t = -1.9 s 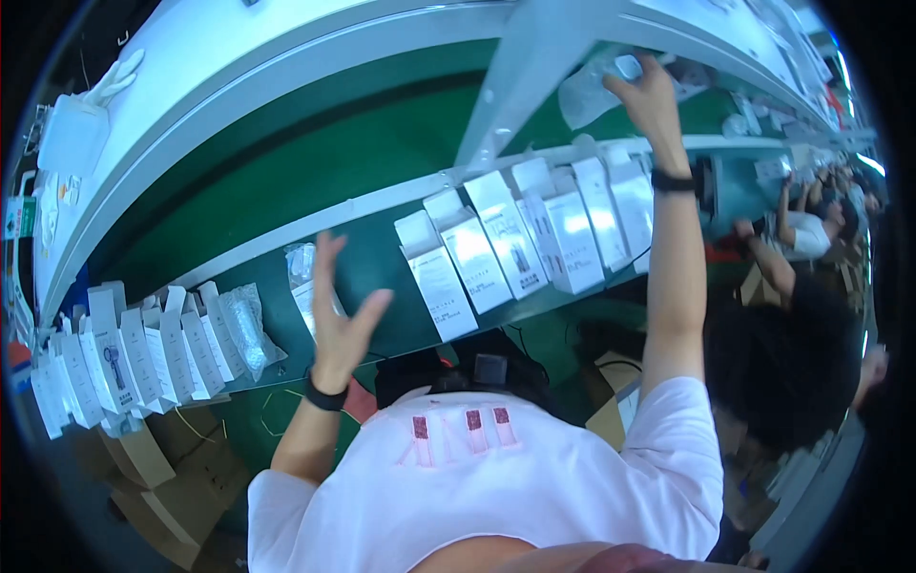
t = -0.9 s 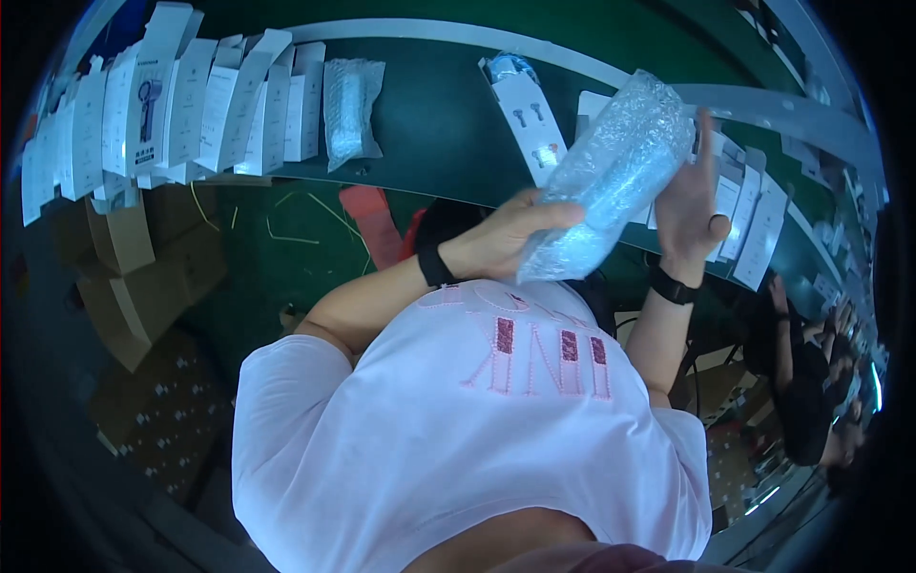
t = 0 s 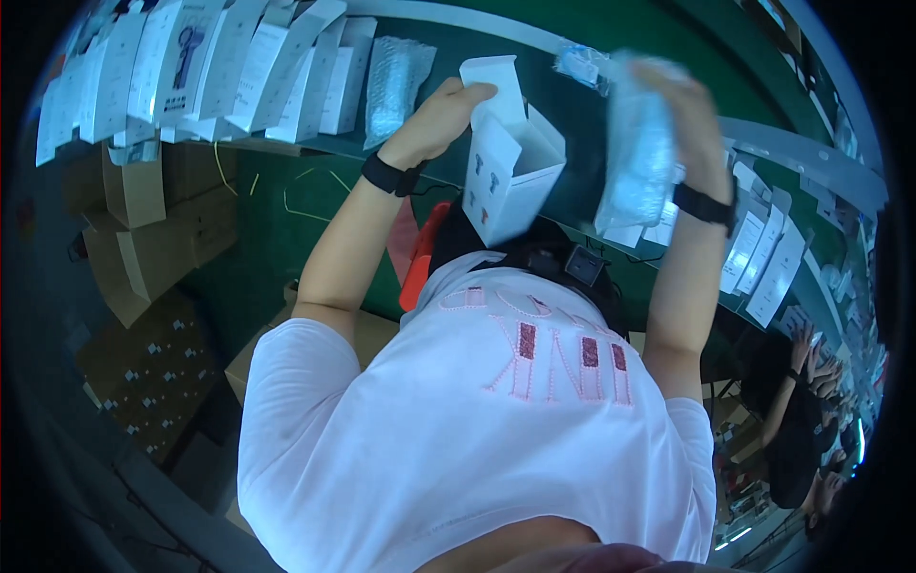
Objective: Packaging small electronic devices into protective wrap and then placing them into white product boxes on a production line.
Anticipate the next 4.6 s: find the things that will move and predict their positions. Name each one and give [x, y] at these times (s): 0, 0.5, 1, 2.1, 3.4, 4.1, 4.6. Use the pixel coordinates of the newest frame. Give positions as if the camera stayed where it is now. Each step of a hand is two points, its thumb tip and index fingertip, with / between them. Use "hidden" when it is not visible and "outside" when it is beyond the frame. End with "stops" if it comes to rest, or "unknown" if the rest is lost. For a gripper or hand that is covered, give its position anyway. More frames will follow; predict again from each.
bubble-wrapped handheld fan: [638, 150] [601, 80] [660, 163] [472, 115] [594, 235] hidden hidden
white product box: [511, 165] [507, 234] [517, 286] [455, 187] [548, 264] [550, 257] [536, 255]
small clear accessory packet: [580, 64] [580, 64] [580, 64] [610, 22] hidden hidden hidden
left hand: [492, 87]/[500, 101] [503, 89]/[544, 92] [539, 172]/[583, 142] [403, 101]/[428, 73] [529, 266]/[594, 149] [523, 259]/[590, 210] [535, 243]/[580, 179]
right hand: [651, 66]/[641, 61] [708, 10]/outside [747, 73]/[716, 57] [618, 8]/outside [666, 247]/[680, 175] [603, 224]/[604, 179] [599, 273]/[589, 215]

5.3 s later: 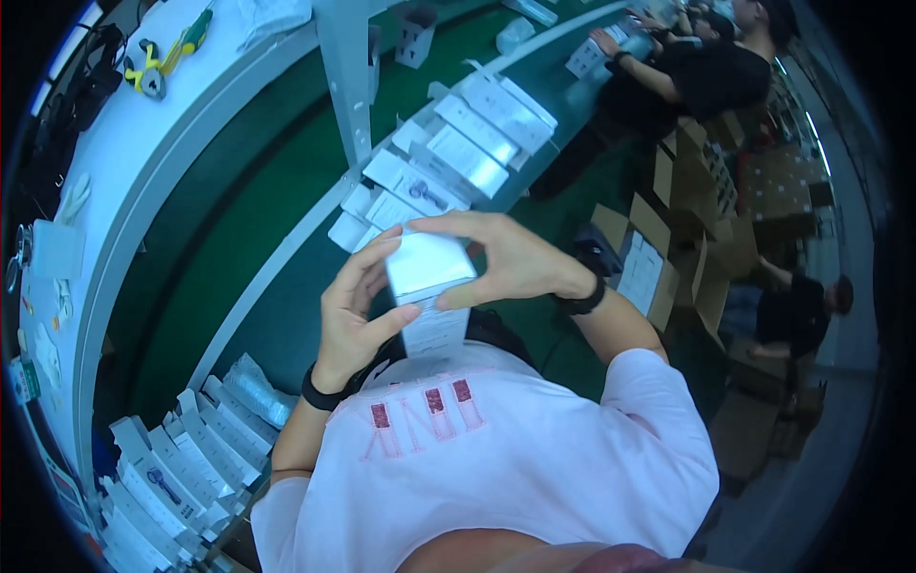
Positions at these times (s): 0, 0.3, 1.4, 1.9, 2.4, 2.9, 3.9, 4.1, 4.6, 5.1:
white product box: [432, 291] [572, 61] hidden [547, 80] [547, 80] hidden hidden hidden hidden hidden
bubble-wrapped handheld fan: [261, 391] [261, 391] [261, 391] [261, 391] [261, 391] [232, 384] [312, 388] [328, 300] [236, 260] [260, 296]
white product box: hidden [372, 49] [273, 159] [281, 339] [302, 330] [290, 358] [290, 358] [290, 358] [320, 370] [299, 419]
white product box: [415, 34] [415, 34] [404, 50] [420, 203] hidden hidden hidden hidden hidden hidden
left hand: [416, 313]/[389, 236] [390, 231]/[357, 197] [269, 155]/[254, 142] [270, 292]/[272, 305] [297, 341]/[259, 359] [282, 415]/[233, 397] [350, 417]/[342, 349] [276, 338]/[271, 330] [261, 339]/[276, 329] [255, 388]/[273, 351]
right hand: [450, 292]/[427, 212] [578, 62]/[598, 37] [425, 16]/[436, 25] [399, 181]/[421, 166] [319, 266]/[302, 229] [226, 393]/[194, 366] [295, 357]/[260, 338] [290, 225]/[285, 229] [206, 167]/[191, 190] [191, 198]/[189, 213]

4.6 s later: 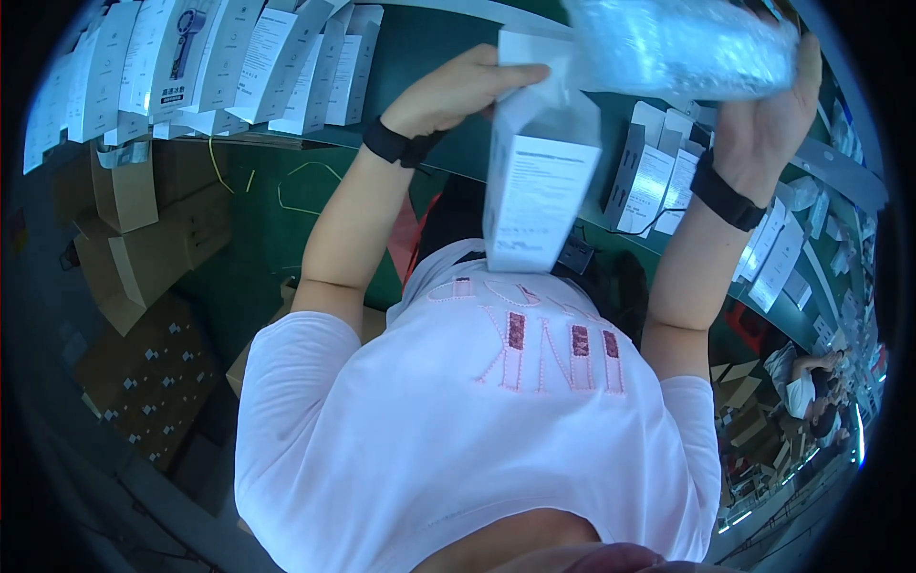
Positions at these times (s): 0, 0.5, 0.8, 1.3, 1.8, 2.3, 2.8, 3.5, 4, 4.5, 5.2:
bubble-wrapped handheld fan: [680, 50] [685, 119] [690, 182] [680, 210] [592, 184] [622, 188] [629, 169] [586, 191] [569, 237] [456, 137] [458, 70]
white product box: [540, 175] [528, 218] [557, 272] [563, 292] [532, 287] [533, 260] [410, 118] [401, 94] [404, 67] [481, 119] [438, 140]
small clear accessory packet: [562, 57] [562, 57] [562, 57] [562, 57] [562, 57] [562, 57] [562, 57] [562, 57] [562, 57] [562, 57] outside
left hand: [541, 77]/[544, 86] [549, 131]/[592, 131] [570, 173]/[599, 124] [606, 215]/[620, 117] [488, 214]/[593, 154] [521, 227]/[590, 128] [484, 139]/[543, 3] [494, 116]/outside [542, 155]/[398, 13] [485, 178]/[446, 77] [408, 44]/[466, 41]
right hand: [808, 57]/[782, 25] [827, 83]/[793, 47] [818, 65]/[781, 53] [803, 115]/[751, 94] [615, 323]/[629, 315] [626, 339]/[673, 335] [648, 291]/[671, 256] [607, 287]/[618, 309] [563, 310]/[572, 348] [514, 160]/[507, 113] outside

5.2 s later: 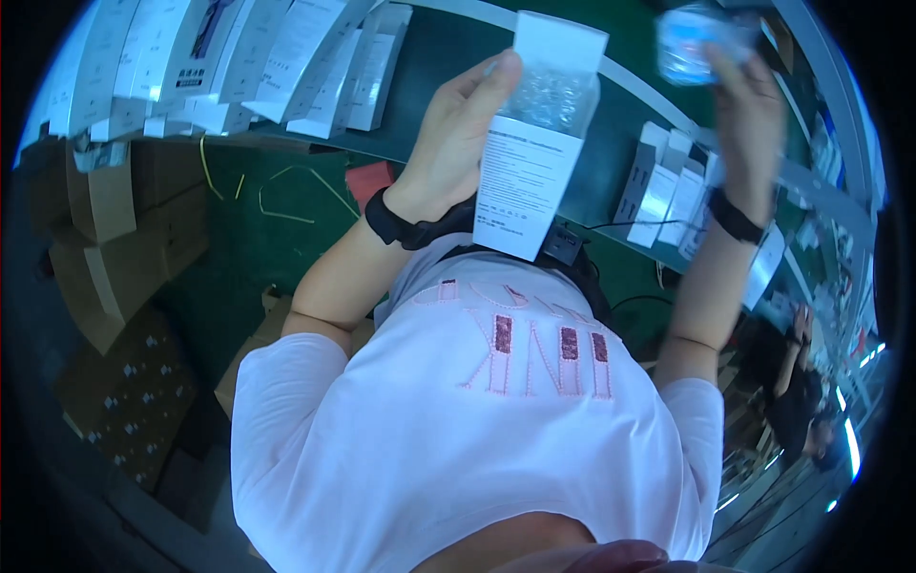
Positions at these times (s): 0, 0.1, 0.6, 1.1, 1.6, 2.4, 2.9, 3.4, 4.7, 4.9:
bubble-wrapped handheld fan: [551, 97] [602, 124] hidden hidden hidden hidden hidden hidden hidden hidden
white product box: [530, 165] [565, 190] [599, 253] [606, 274] [625, 260] [630, 278] [727, 300] [760, 271] [780, 287] [780, 287]
small clear accessory packet: [698, 46] [705, 97] hidden hidden hidden hidden hidden hidden hidden hidden
bubble-wrapped handheld fan: hidden hidden hidden hidden hidden hidden [779, 144] [721, 121] [699, 228] [618, 251]
bubble-wrapped handheld fan: hidden hidden hidden hidden hidden hidden [819, 221] [763, 151] [796, 196] [750, 194]
left hand: [510, 63]/[546, 66] [569, 79]/[603, 95] [662, 156]/[678, 187] [651, 276]/[674, 194] [661, 249]/[702, 189] [683, 261]/[698, 234] [722, 130]/[730, 99] [704, 102]/[739, 130] [685, 169]/[736, 87] [666, 229]/[699, 110]
right hand: [694, 53]/[691, 39] [726, 100]/[722, 64] [680, 223]/[691, 218] [690, 303]/[675, 281] [703, 243]/[696, 205] [706, 292]/[704, 257] [762, 336]/[785, 319] [770, 279]/[783, 288] [793, 285]/[825, 270] [752, 270]/[769, 257]

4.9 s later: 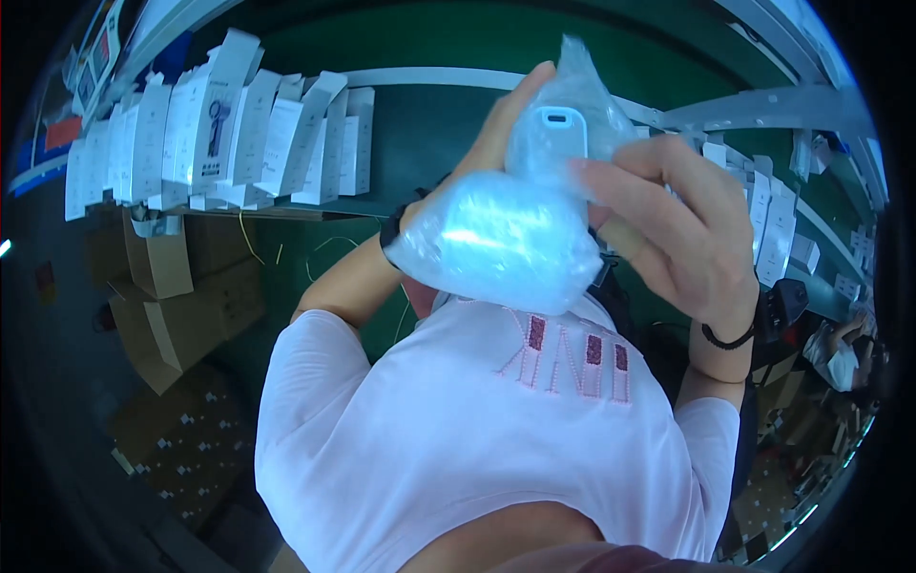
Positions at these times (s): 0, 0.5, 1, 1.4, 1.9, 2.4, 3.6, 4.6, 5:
bubble-wrapped handheld fan: [497, 241] [424, 183] [456, 171] [368, 119] [355, 105] [373, 115] [471, 194] [455, 155] [455, 155]
bubble-wrapped handheld fan: [570, 126] [470, 158] [361, 145] [371, 200] [422, 201] [467, 205] outside outside outside
left hand: [557, 210]/[544, 85] [434, 225]/[500, 146] [466, 168]/[511, 132] [343, 76]/[390, 48] [341, 68]/[373, 39] [364, 82]/[426, 46] [483, 198]/[478, 191] [425, 118]/[420, 93] [422, 151]/[419, 101]
right hand: [621, 205]/[595, 173] [569, 165]/[483, 128] [539, 72]/[536, 34] [495, 127]/[476, 105] [454, 123]/[457, 61] [429, 165]/[449, 68] outside outside [650, 11]/outside

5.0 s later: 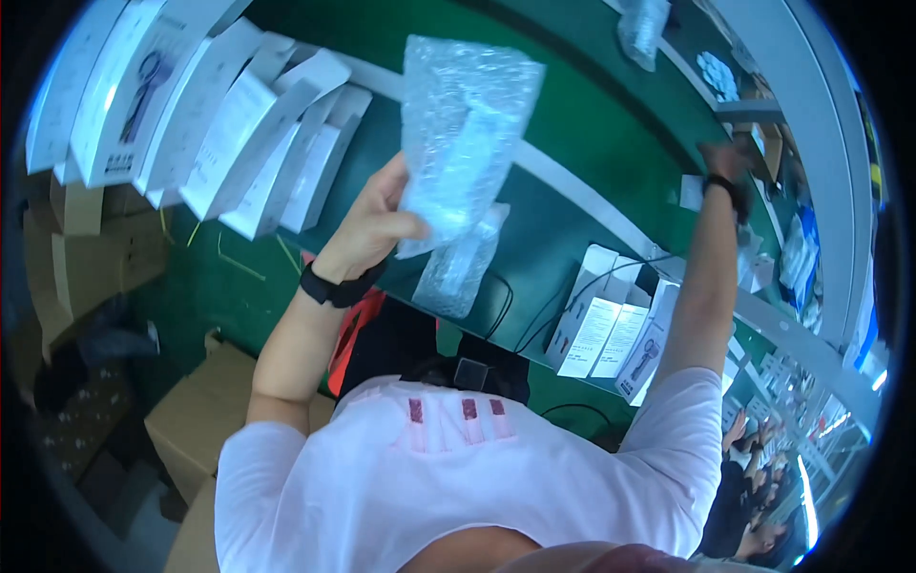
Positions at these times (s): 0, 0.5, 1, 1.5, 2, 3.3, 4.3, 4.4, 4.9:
bubble-wrapped handheld fan: [462, 139] [441, 144] [411, 198] stops
bubble-wrapped handheld fan: hidden [556, 256] [556, 256] [556, 256] [556, 256] [646, 442] [635, 428] [645, 417] [720, 407]
white product box: [693, 192] [669, 163] [591, 311] [586, 355] [531, 345] [604, 360] [604, 360] [571, 398] outside
left hand: [432, 230]/[454, 152] [390, 231]/[395, 164] [423, 243]/[403, 166] [506, 408]/[586, 303] [555, 313]/[556, 325] [585, 452]/[635, 367] [573, 263]/[541, 221] [580, 269]/[540, 209] [586, 403]/[607, 344]
right hand: [705, 151]/[741, 156] [642, 171]/[664, 157] [523, 358]/[540, 344] [601, 467]/[638, 471] [628, 265]/[663, 242] [613, 502]/[640, 508] [697, 400]/[687, 388] [713, 392]/[699, 382] [798, 402]/[781, 415]

